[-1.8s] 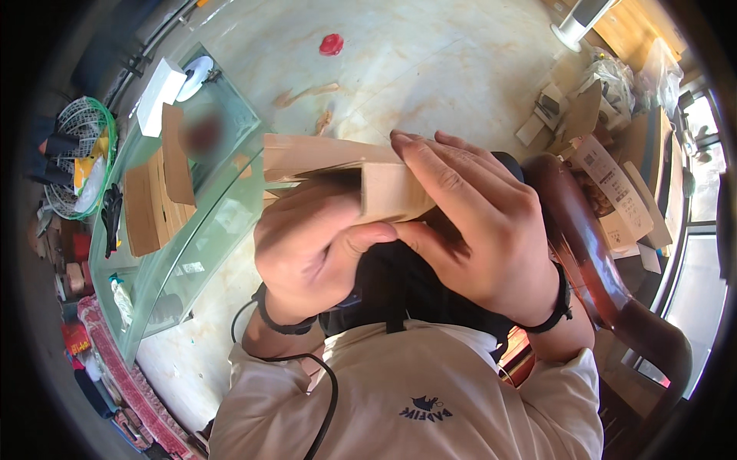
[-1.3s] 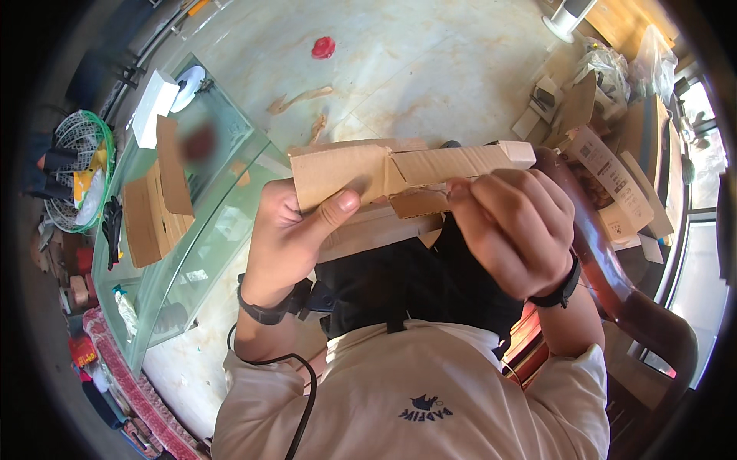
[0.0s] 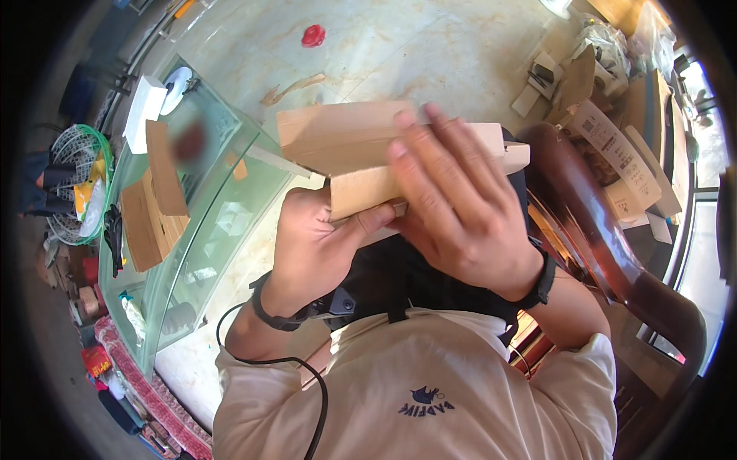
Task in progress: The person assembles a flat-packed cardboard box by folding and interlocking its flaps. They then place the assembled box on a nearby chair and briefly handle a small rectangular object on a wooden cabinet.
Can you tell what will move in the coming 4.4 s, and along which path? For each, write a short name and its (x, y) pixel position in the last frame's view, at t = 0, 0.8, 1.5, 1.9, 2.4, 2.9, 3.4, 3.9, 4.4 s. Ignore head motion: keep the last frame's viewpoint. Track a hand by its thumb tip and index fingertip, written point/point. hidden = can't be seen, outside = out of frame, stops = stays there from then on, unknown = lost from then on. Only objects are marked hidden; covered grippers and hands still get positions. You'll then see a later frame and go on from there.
cardboard sheet with wide rectangular cutout: (380, 155) (382, 189) (398, 196) (394, 204) (391, 187) (373, 138) (370, 131) (359, 131) (354, 132)
left hand: (393, 212)/(393, 198) (380, 213)/(343, 180) (308, 189)/(298, 173) (312, 194)/(295, 175) (318, 185)/(294, 160) (386, 200)/(381, 163) (381, 169)/(387, 145) (363, 162)/(372, 147) (362, 168)/(356, 147)
right hand: (408, 211)/(405, 135) (386, 223)/(396, 176) (425, 254)/(421, 142) (403, 244)/(419, 157) (396, 224)/(422, 162) (394, 183)/(427, 130) (389, 212)/(426, 125) (366, 219)/(403, 130) (366, 207)/(403, 130)

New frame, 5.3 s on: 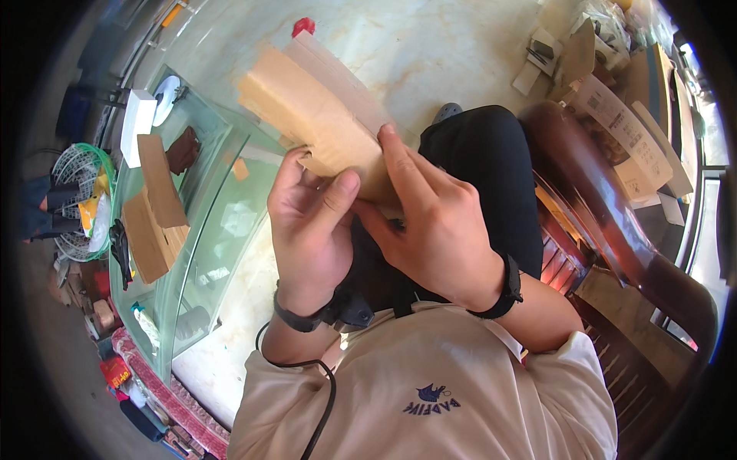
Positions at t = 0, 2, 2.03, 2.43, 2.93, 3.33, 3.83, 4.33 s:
cardboard sheet with wide rectangular cutout: (332, 129) (299, 140) (299, 140) (311, 134) (284, 154) (329, 140) (364, 180) (370, 172)
left hand: (337, 169)/(336, 133) (347, 189)/(336, 138) (347, 189)/(335, 138) (369, 194)/(361, 156) (313, 201)/(318, 186) (309, 180)/(288, 150) (332, 182)/(335, 140) (335, 184)/(349, 166)
right hand: (366, 207)/(385, 127) (379, 196)/(375, 130) (378, 196)/(375, 132) (380, 206)/(385, 156) (373, 195)/(380, 141) (404, 170)/(411, 133) (409, 179)/(401, 144) (407, 177)/(405, 167)

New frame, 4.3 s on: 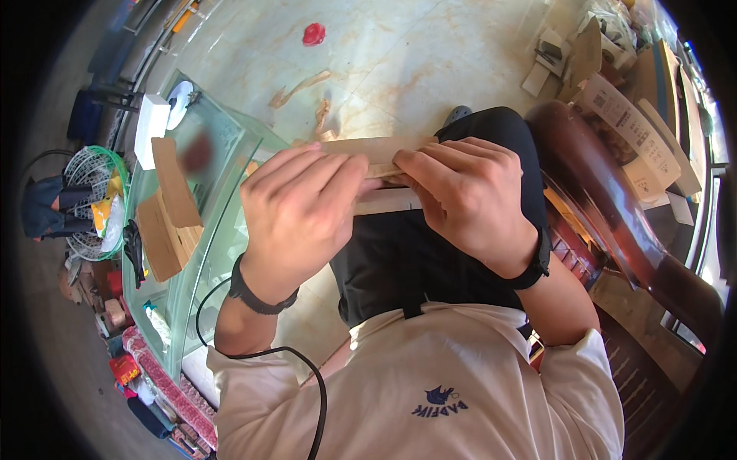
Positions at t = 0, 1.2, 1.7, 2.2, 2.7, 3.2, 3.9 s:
cardboard sheet with wide rectangular cutout: (378, 172) (376, 231) (345, 142) (376, 95) (376, 121) (394, 119) (375, 113)
left hand: (344, 184)/(357, 166) (279, 133)/(263, 138) (165, 100)/(180, 136) (299, 167)/(302, 138) (308, 173)/(293, 141) (333, 183)/(297, 147) (209, 207)/(169, 213)
right hand: (414, 177)/(411, 167) (451, 133)/(451, 127) (436, 164)/(429, 134) (471, 108)/(464, 94) (452, 177)/(463, 95) (474, 167)/(476, 132) (469, 158)/(470, 137)

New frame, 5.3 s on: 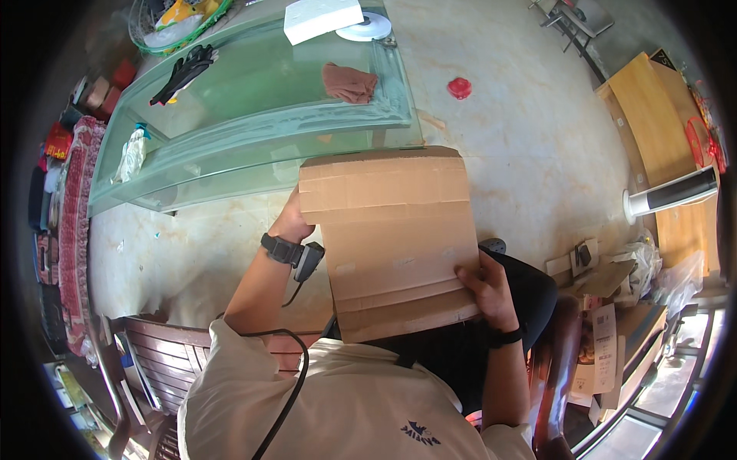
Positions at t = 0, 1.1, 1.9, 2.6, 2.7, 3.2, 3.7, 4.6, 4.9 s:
cardboard sheet with wide rectangular cutout: (397, 255) (392, 257) (406, 245) (431, 240) (435, 242) (472, 298) (461, 307) (416, 294) (388, 187)
creased cardboard sheet with four oval slots: (386, 184) (350, 163) (383, 97) (403, 92) (413, 94) (513, 151) (520, 193) (576, 208) (583, 212)
left hand: (327, 185)/(337, 168) (261, 130)/(266, 126) (295, 135)/(329, 134) (350, 184)/(347, 125) (352, 185)/(351, 121) (416, 203)/(418, 127) (436, 206)/(435, 146) (385, 206)/(391, 171) (306, 106)/(306, 97)
right hand: (458, 270)/(457, 259) (465, 297)/(464, 275) (470, 291)/(468, 273) (481, 297)/(491, 272) (484, 297)/(494, 272) (570, 246)/(575, 207) (552, 257)/(559, 230) (593, 252)/(602, 245) (595, 264)/(597, 254)

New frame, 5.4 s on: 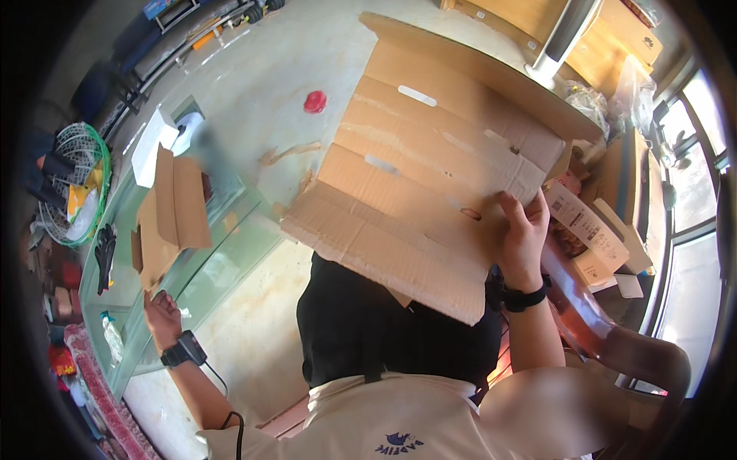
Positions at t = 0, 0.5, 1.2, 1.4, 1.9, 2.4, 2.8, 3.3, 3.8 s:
creased cardboard sheet with four oval slots: (432, 167) (361, 274) (402, 300) (412, 293) (452, 273) (456, 277) (451, 277) (454, 285) (450, 291)
left hand: (148, 289)/(159, 288) (294, 268)/(302, 244) (353, 283)/(357, 261) (359, 276)/(363, 252) (400, 260)/(409, 243) (389, 296)/(411, 281) (376, 291)/(402, 275) (406, 290)/(425, 283) (401, 291)/(416, 284)
right hand: (505, 194)/(505, 174) (430, 258)/(422, 227) (452, 286)/(451, 269) (465, 284)/(465, 264) (506, 306)/(514, 278) (493, 324)/(495, 302) (499, 319)/(499, 303) (498, 311)/(498, 305) (495, 310)/(495, 300)

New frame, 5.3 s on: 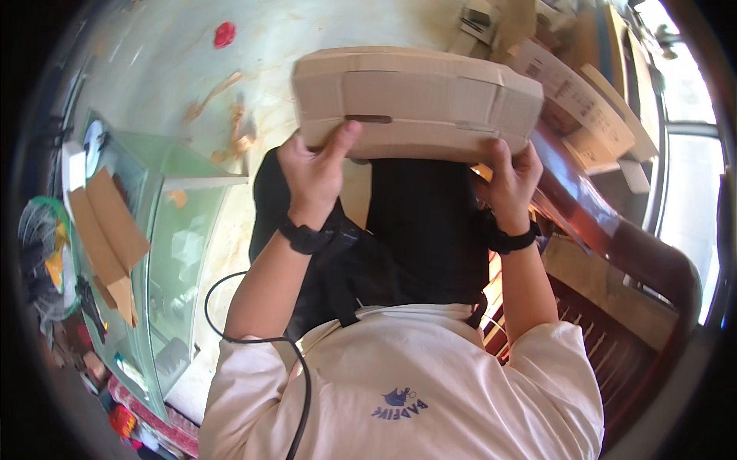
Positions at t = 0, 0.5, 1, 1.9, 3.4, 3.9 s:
cardboard sheet with wide rectangular cutout: (108, 242) (108, 242) (108, 242) (108, 242) (154, 196) outside
creased cardboard sheet with four oval slots: (417, 109) (418, 113) (409, 131) (353, 138) (270, 174) (326, 149)
left hand: (354, 119)/(342, 109) (356, 143)/(328, 129) (353, 146)/(350, 130) (175, 234)/(131, 237) (154, 257)/(119, 230) (153, 249)/(118, 189)
right hand: (496, 139)/(493, 132) (497, 119)/(503, 107) (478, 129)/(499, 97) (385, 173)/(396, 148) (334, 210)/(339, 106) (413, 195)/(429, 68)

